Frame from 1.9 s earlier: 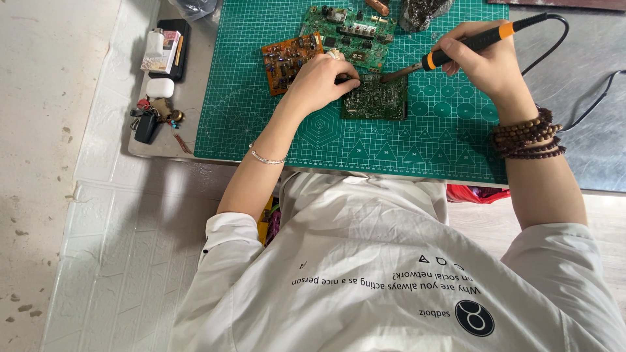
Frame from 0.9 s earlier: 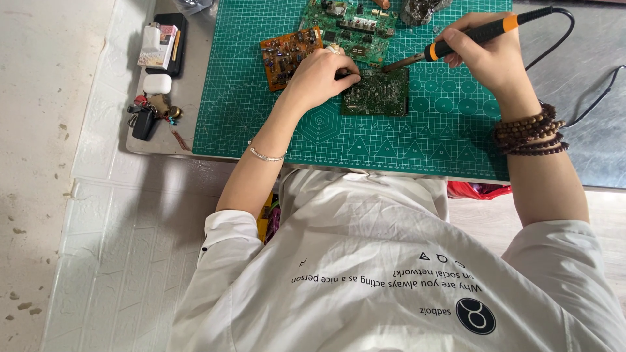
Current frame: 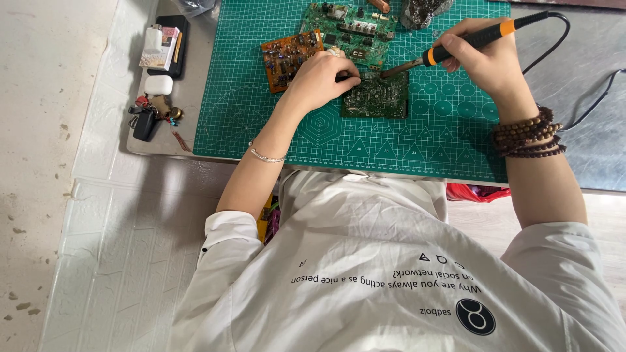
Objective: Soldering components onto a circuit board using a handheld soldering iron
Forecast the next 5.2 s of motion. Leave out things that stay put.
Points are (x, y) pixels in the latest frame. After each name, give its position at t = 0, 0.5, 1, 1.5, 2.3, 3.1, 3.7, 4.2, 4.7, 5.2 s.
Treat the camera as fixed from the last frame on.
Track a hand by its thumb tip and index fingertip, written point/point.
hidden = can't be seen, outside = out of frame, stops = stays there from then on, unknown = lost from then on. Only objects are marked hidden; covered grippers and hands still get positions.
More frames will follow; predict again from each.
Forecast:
left hand: (360, 81)/(358, 78) (360, 81)/(358, 77) (360, 81)/(358, 78) (360, 81)/(358, 78) (360, 81)/(358, 78) (360, 81)/(357, 78) (359, 81)/(358, 78) (360, 81)/(358, 78) (360, 81)/(358, 78) (353, 70)/(351, 67)

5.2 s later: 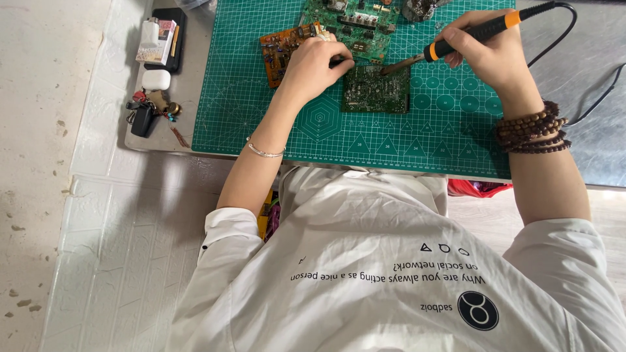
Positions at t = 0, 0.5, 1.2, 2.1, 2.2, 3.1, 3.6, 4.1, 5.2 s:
black and orange soldering iron: (464, 38) (463, 38) (457, 32) (448, 36) (449, 35) (466, 35) stops
left hand: (354, 64)/(351, 61) (347, 54)/(345, 48) (348, 49)/(346, 45) (346, 50)/(344, 46) (346, 50)/(344, 46) (357, 73)/(358, 68) stops
right hand: (445, 29)/(439, 38) (445, 29)/(438, 37) (439, 26)/(431, 28) (425, 35)/(420, 30) (426, 33)/(421, 29) (450, 24)/(443, 34) stops

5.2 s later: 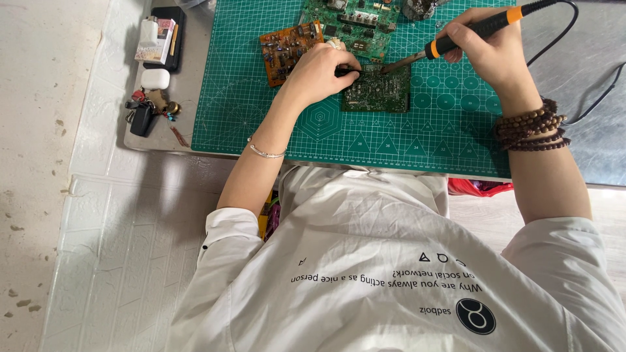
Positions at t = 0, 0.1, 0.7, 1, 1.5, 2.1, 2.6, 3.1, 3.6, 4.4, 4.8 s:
black and orange soldering iron: (465, 35) (465, 35) (465, 34) (476, 21) (505, 1) (509, 2) (509, 2) (508, 3) (478, 28) (465, 33) (465, 32)
right hand: (449, 24)/(441, 34) (449, 23)/(442, 34) (449, 24)/(443, 33) (461, 8)/(453, 17) outside outside outside outside (462, 15)/(452, 31) (449, 23)/(442, 34) (449, 23)/(441, 33)

